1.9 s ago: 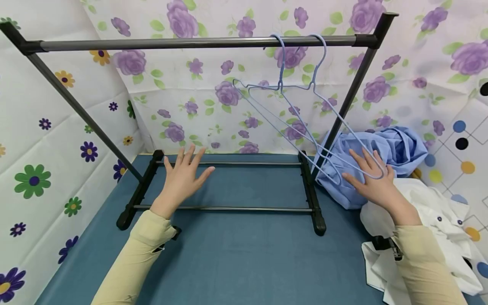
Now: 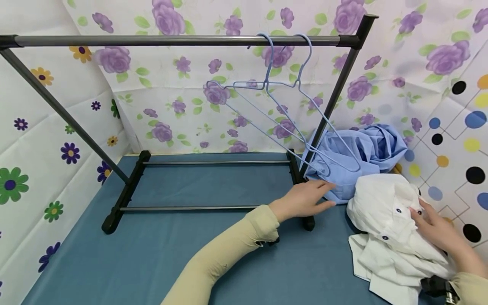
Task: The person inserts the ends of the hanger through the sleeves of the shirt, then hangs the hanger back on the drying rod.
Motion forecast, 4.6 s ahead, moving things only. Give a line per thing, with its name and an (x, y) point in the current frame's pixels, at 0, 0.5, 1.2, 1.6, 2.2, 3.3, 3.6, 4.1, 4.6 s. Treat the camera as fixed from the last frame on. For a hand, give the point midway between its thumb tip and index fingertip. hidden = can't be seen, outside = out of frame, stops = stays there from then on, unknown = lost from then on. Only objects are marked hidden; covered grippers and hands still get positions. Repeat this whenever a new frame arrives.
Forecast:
white shirt with blue buttons: (395, 233) (395, 232) (382, 237) (376, 237) (370, 241) (271, 210) (249, 202) (223, 183) (214, 179)
left hand: (331, 195) (360, 212) (360, 225) (358, 225) (354, 219) (257, 186) (234, 181) (204, 173) (196, 166)
right hand: (409, 202) (406, 204) (399, 212) (392, 219) (381, 211) (280, 193) (259, 193) (228, 186) (227, 172)

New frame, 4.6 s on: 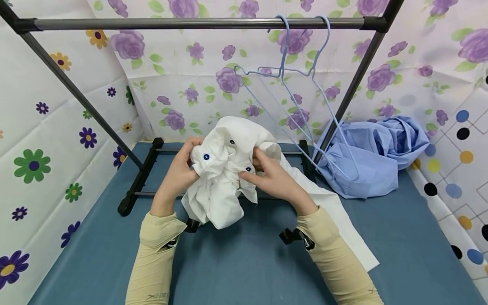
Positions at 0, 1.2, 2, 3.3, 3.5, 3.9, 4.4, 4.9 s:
white shirt with blue buttons: (227, 168) (263, 195) (261, 196) (260, 198) (258, 197) (263, 195) (269, 189) (273, 194)
left hand: (208, 155) (247, 198) (241, 192) (228, 219) (225, 219) (209, 212) (193, 185) (204, 202)
right hand: (239, 162) (270, 201) (278, 199) (273, 188) (264, 195) (283, 190) (317, 186) (317, 193)

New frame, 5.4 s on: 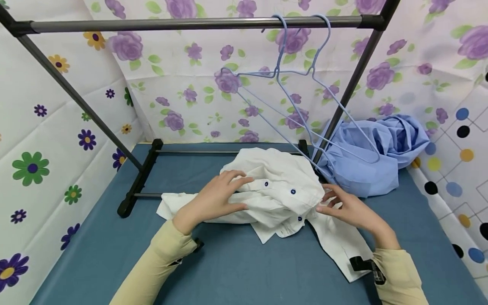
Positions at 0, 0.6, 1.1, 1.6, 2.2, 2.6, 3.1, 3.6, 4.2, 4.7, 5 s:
white shirt with blue buttons: (271, 195) (275, 200) (269, 200) (258, 199) (248, 200) (249, 199) (253, 203) (254, 202) (275, 200) (274, 197) (253, 192)
left hand: (247, 193) (278, 189) (261, 191) (234, 188) (202, 189) (213, 192) (254, 189) (251, 192) (269, 179) (254, 170) (217, 170)
right hand: (315, 195) (309, 212) (303, 206) (299, 206) (302, 201) (306, 195) (302, 196) (304, 191) (336, 174) (336, 170) (313, 166)

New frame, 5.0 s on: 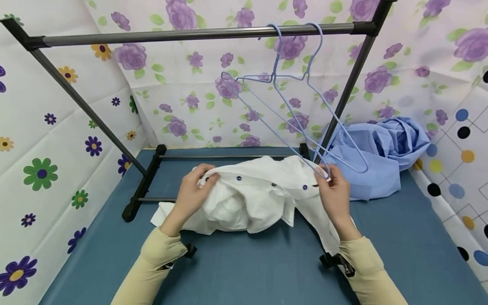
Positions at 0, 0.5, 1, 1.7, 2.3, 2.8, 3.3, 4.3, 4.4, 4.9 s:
white shirt with blue buttons: (253, 195) (229, 199) (235, 209) (256, 211) (251, 207) (252, 206) (252, 206) (255, 211) (255, 211) (253, 206)
left hand: (218, 173) (187, 185) (204, 212) (234, 218) (200, 189) (200, 179) (237, 178) (235, 198) (235, 199) (224, 175)
right hand: (312, 169) (271, 165) (226, 178) (224, 198) (275, 181) (303, 186) (287, 192) (278, 191) (278, 191) (279, 181)

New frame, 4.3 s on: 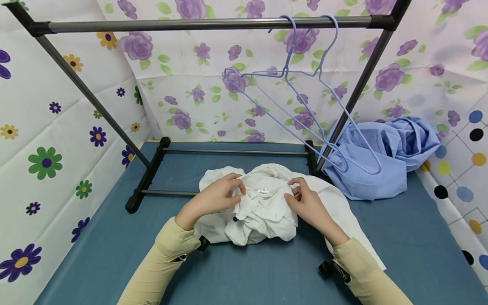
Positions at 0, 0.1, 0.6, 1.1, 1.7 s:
white shirt with blue buttons: (259, 208) (259, 208) (258, 203) (242, 187) hidden
left hand: (240, 194) (240, 195) (230, 171) (190, 137) unknown
right hand: (283, 188) (283, 188) (285, 179) (271, 153) unknown

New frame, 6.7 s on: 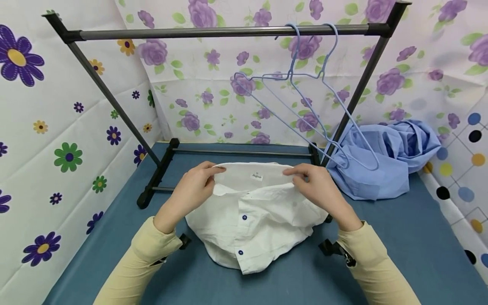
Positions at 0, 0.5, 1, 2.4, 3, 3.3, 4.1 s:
right hand: (286, 174) (279, 169) (280, 171) (285, 163) (309, 140) (324, 127) (313, 137)

